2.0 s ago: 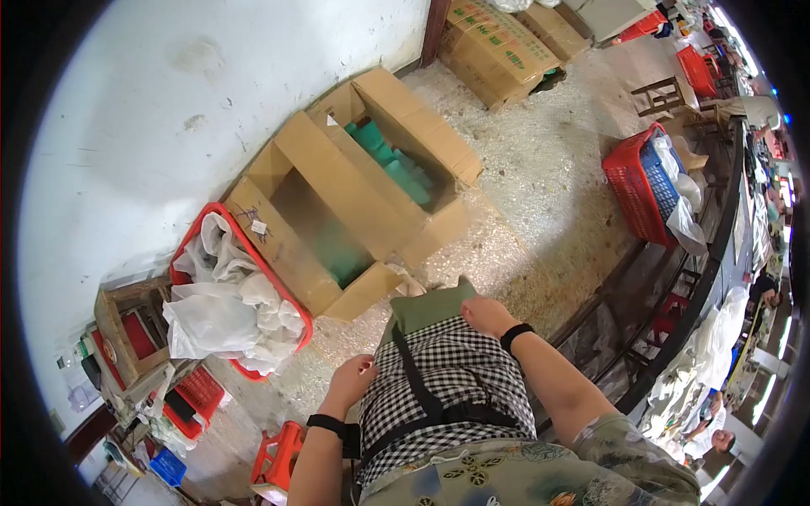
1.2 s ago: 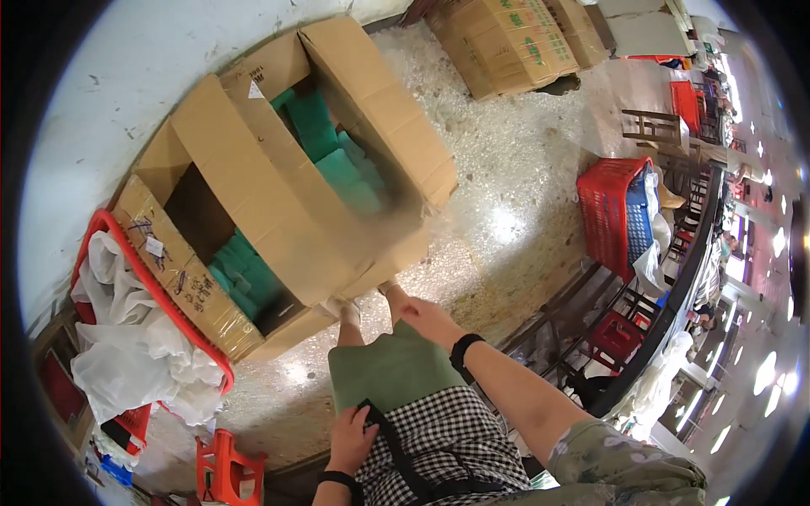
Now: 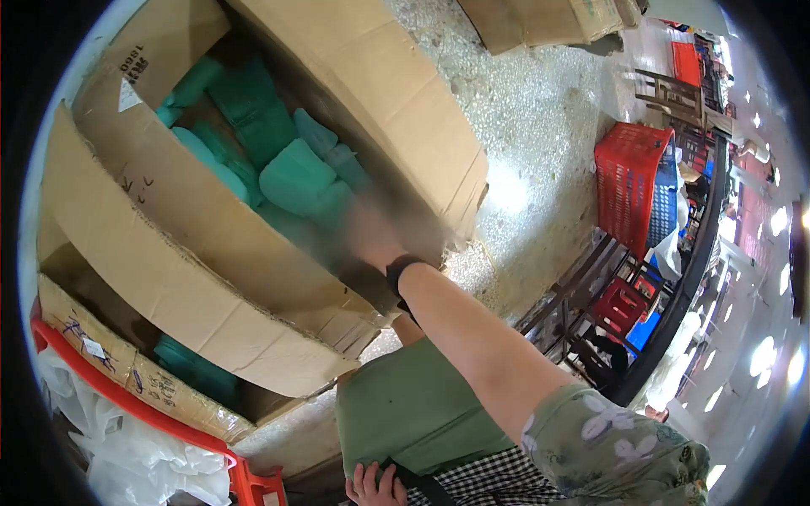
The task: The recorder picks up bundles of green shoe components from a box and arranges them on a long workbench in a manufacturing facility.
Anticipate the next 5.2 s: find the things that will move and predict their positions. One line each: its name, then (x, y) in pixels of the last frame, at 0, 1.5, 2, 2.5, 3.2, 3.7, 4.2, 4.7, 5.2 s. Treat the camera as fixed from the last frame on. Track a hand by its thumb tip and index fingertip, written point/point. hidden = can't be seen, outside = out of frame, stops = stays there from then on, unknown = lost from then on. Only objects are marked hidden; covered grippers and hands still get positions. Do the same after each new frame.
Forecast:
cardboard box with handwritten flap: (171, 323) (171, 323) (186, 357) (180, 420) (187, 432) (153, 397) (122, 409) stops
cardboard box with printed flap: (285, 158) (285, 158) (285, 158) (285, 158) (285, 158) (285, 158) (285, 158) (248, 189) (227, 230)
left hand: (399, 479)/(392, 467) (425, 480)/(420, 470) (427, 476)/(417, 466) (430, 476)/(419, 466) (438, 472)/(425, 463) (421, 476)/(413, 467) (411, 481)/(404, 469) (286, 461)/(273, 448) (308, 437)/(291, 424)
right hand: (353, 227)/(351, 204) (238, 433)/(229, 397) (240, 456)/(225, 433) (238, 494)/(203, 488) (240, 481)/(208, 486) (246, 484)/(227, 480) (345, 298)/(341, 290) (275, 447)/(267, 440) (316, 214)/(348, 164)

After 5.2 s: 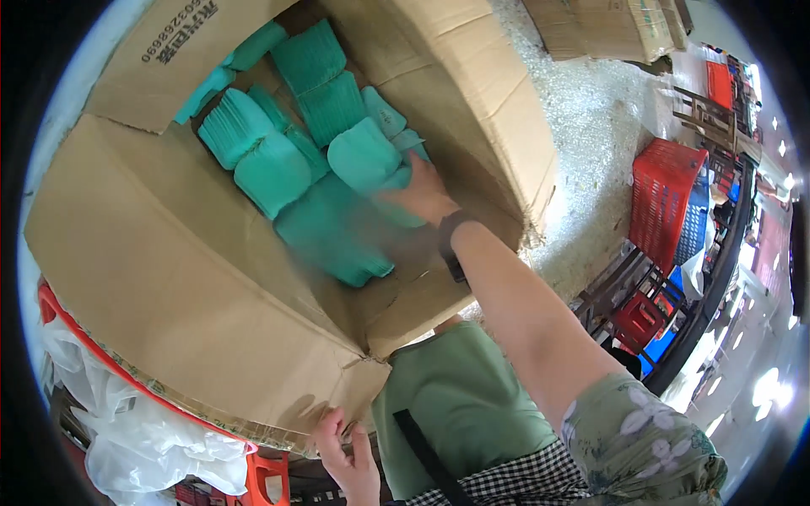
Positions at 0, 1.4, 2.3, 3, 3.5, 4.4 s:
cardboard box with printed flap: (297, 202) (326, 196) (317, 214) (305, 206) (287, 220) (360, 199)
thick bundle of green shoe pieces: (373, 167) (361, 170) (378, 160) (384, 271) (359, 478) (361, 456)
left hand: (355, 429)/(338, 416) (352, 415)/(348, 403) (366, 415)/(357, 405) (321, 424)/(333, 396) (329, 462)/(366, 432) (321, 434)/(380, 453)
right hand: (380, 198)/(413, 150) (378, 213)/(404, 170) (380, 192)/(400, 143) (438, 324)/(445, 249) outside/(393, 495) (340, 260)/(358, 222)

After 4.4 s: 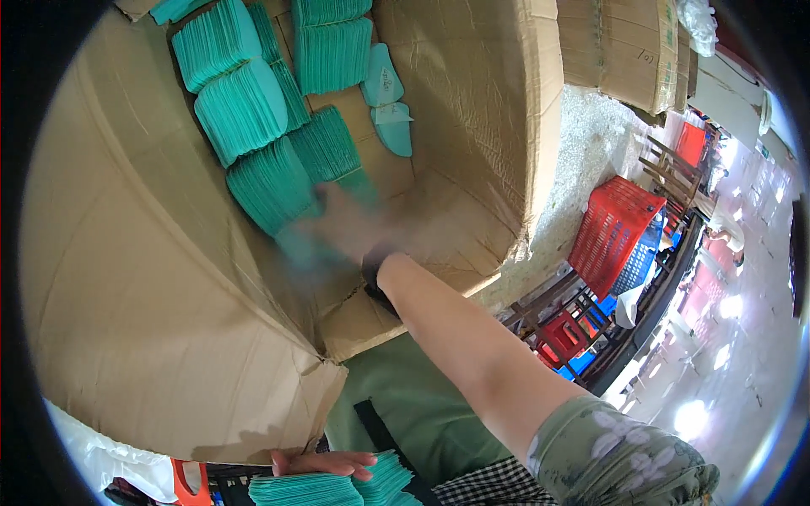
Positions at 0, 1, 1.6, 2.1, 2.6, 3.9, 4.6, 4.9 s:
thick bundle of green shoe pieces: (335, 487) outside outside outside outside outside outside outside
slimmer bundle of green shoe pieces: (286, 206) (299, 220) (493, 411) (615, 404) (584, 437) hidden hidden hidden
left hand: (269, 449)/(348, 476) (287, 498)/outside outside outside outside outside outside outside
right hand: (297, 232)/(323, 190) (332, 267)/(341, 233) (498, 401)/(502, 346) (611, 389)/(615, 356) (628, 407)/(640, 380) unknown

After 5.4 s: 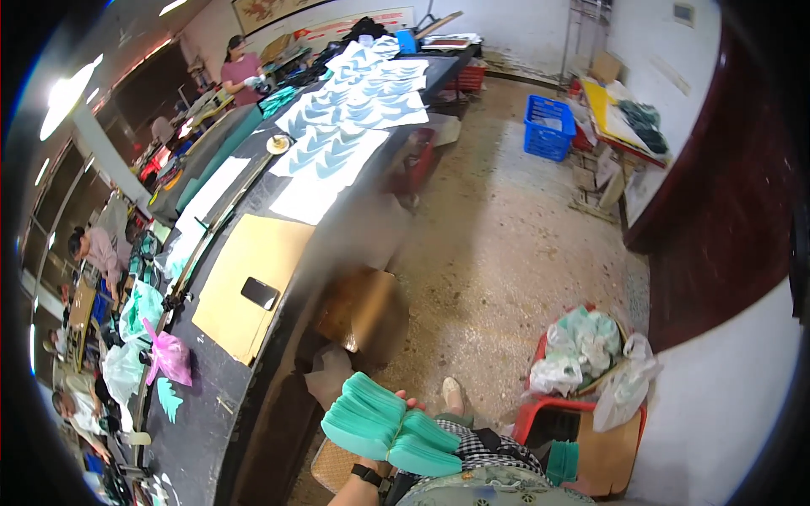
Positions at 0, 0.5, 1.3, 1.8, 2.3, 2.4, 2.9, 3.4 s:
thick bundle of green shoe pieces: (390, 428) (386, 312) (383, 230) (337, 219) (329, 226) (331, 228) (326, 222) (304, 192)
slimmer bundle of green shoe pieces: (562, 462) (563, 368) (481, 190) (362, 149) (306, 176) (307, 190) (298, 177) hidden
left hand: (385, 404)/(401, 396) (377, 287)/(396, 283) (368, 222)/(378, 215) (321, 218)/(330, 212) (310, 231)/(316, 230) (312, 235)/(318, 232) (310, 224)/(317, 223) (289, 213)/(302, 213)
right hand: (559, 483)/(568, 472) (575, 380)/(582, 375) (504, 202)/(504, 198) (385, 151)/(382, 153) (317, 174)/(316, 182) (320, 187)/(319, 193) (322, 172)/(311, 187) (318, 172)/(309, 184)

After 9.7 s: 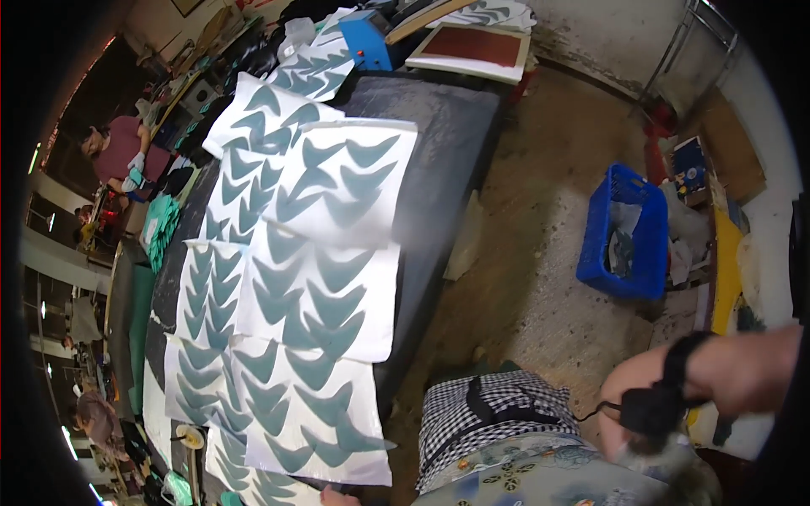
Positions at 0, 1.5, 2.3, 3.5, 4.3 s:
white sheet with about six gray-green pieces: (344, 181) (396, 124) stops
white sheet with two rows of gray-green pieces: (319, 293) (319, 293) (327, 284) (345, 205) (327, 214)
left hand: (326, 480)/(325, 477) (397, 444)/(401, 441) (430, 424)/(431, 423) (433, 443)/(429, 444) (379, 482)/(383, 481)

